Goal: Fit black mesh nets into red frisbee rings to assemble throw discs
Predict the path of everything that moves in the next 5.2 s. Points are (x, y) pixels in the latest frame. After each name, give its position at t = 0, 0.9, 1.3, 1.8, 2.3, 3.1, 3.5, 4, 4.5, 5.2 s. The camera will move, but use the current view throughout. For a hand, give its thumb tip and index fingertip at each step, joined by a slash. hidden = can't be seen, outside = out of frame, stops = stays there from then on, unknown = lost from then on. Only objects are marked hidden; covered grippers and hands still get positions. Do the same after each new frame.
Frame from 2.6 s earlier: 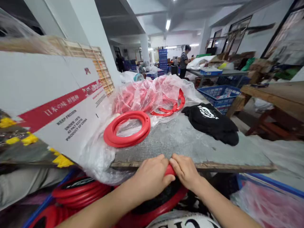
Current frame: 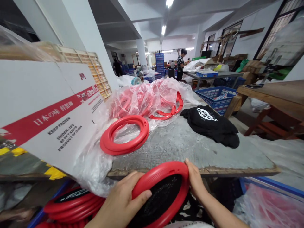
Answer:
assembled red disc with black mesh: (159, 198) (166, 197) (157, 202) (168, 194) (165, 198) (176, 190) (179, 177) (182, 170) (171, 174) (162, 161)
left hand: (149, 188)/(150, 181) (153, 201)/(152, 186) (166, 185)/(161, 181) (148, 196)/(147, 184) (161, 187)/(155, 184) (147, 193)/(148, 185) (155, 191)/(161, 176) (147, 177)/(155, 172) (139, 179)/(140, 165) (149, 187)/(144, 164)
right hand: (188, 155)/(188, 167) (185, 160)/(185, 174) (173, 173)/(172, 178) (196, 167)/(192, 176) (205, 173)/(194, 177) (207, 171)/(200, 173) (215, 164)/(204, 168) unknown

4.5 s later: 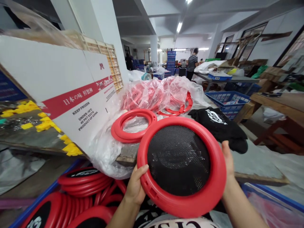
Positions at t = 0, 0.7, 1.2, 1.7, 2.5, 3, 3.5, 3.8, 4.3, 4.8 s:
assembled red disc with black mesh: (180, 163) (175, 150) (152, 182) (52, 207) (101, 201) (117, 205) (120, 195) (120, 192) stops
red plastic ring: (135, 125) (135, 125) (135, 125) (135, 125) (135, 125) (135, 125) (135, 125) (135, 125) (136, 125) (142, 111)
left hand: (149, 165)/(149, 154) (159, 171)/(154, 152) (150, 212)/(149, 166) outside/(40, 215) (98, 201)/(103, 202) (112, 197)/(122, 181) (123, 173)/(127, 170) (105, 182)/(105, 174) (135, 140)/(137, 132) (132, 123)/(133, 116)

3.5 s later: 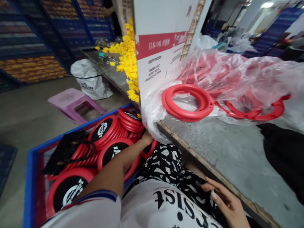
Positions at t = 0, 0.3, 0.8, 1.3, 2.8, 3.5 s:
red plastic ring: (189, 102) (189, 102) (189, 101) (222, 88) (229, 150) (226, 148)
left hand: (156, 134)/(159, 133) (143, 130)/(145, 125) (180, 115)/(186, 109) (204, 97)/(206, 90) (205, 138)/(204, 137) (203, 135)/(201, 134)
right hand: (211, 191)/(205, 178) (209, 187)/(202, 175) (205, 193)/(198, 179) (209, 198)/(202, 183) (206, 191)/(199, 185) (246, 223)/(231, 208)

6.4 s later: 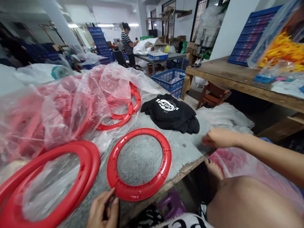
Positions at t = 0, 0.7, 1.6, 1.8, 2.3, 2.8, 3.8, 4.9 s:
red plastic ring: (140, 162) (140, 162) (140, 162) (140, 162) (140, 162) (140, 162) (140, 162) (151, 166)
black mesh net with white logo: (168, 106) (165, 107) (171, 107) (173, 104) (168, 118) (161, 187) (150, 169) (151, 161)
left hand: (117, 201)/(115, 190) (132, 210)/(139, 195) (136, 215)/(143, 201) (135, 215)/(143, 201) (127, 188)/(118, 165) (152, 191)/(148, 173) (143, 150)/(142, 146) (138, 138)/(140, 139)
right hand: (204, 142)/(206, 145) (168, 112)/(168, 113) (168, 91)/(169, 93) (171, 85)/(170, 86) (174, 113)/(172, 120) (165, 154)/(158, 156) (144, 150)/(138, 141) (143, 140)/(143, 138)

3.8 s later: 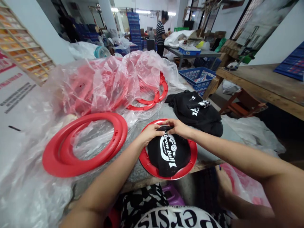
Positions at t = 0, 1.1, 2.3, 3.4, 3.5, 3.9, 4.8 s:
red plastic ring: (168, 149) (168, 150) (167, 150) (167, 151) (167, 151) (167, 144) (165, 144)
black mesh net with white logo: (169, 152) (168, 145) (167, 142) (167, 143) (167, 143) (165, 138) (164, 139)
left hand: (167, 134)/(165, 131) (160, 124)/(161, 125) (159, 122)/(159, 124) (157, 122)/(158, 123) (157, 122)/(158, 123) (156, 120)/(157, 120) (164, 155)/(166, 152)
right hand: (168, 134)/(163, 125) (164, 127)/(165, 125) (164, 121)/(164, 123) (164, 121)/(164, 122) (164, 120)/(164, 121) (171, 136)/(171, 135) (169, 153)/(169, 155)

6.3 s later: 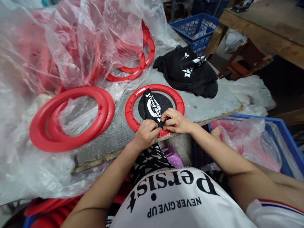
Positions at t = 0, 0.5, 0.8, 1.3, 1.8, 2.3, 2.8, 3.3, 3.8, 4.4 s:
red plastic ring: (155, 111) (155, 110) (155, 111) (156, 111) (155, 123) (155, 124) stops
black mesh net with white logo: (154, 108) (155, 107) (155, 108) (156, 108) (152, 120) stops
left hand: (159, 130)/(162, 132) (160, 130)/(161, 132) (159, 130)/(160, 133) (149, 122)/(152, 120) (136, 113)/(139, 105) (143, 108)/(140, 106) (140, 105)/(140, 105) (139, 104)/(137, 103) (137, 102)/(137, 103) (137, 102)/(137, 103)
right hand: (164, 127)/(168, 129) (164, 127)/(169, 129) (164, 127)/(168, 131) (166, 120)/(169, 120) (151, 166)/(142, 150) (150, 103)/(151, 103) (147, 103)/(144, 101) (142, 101)/(143, 100) stops

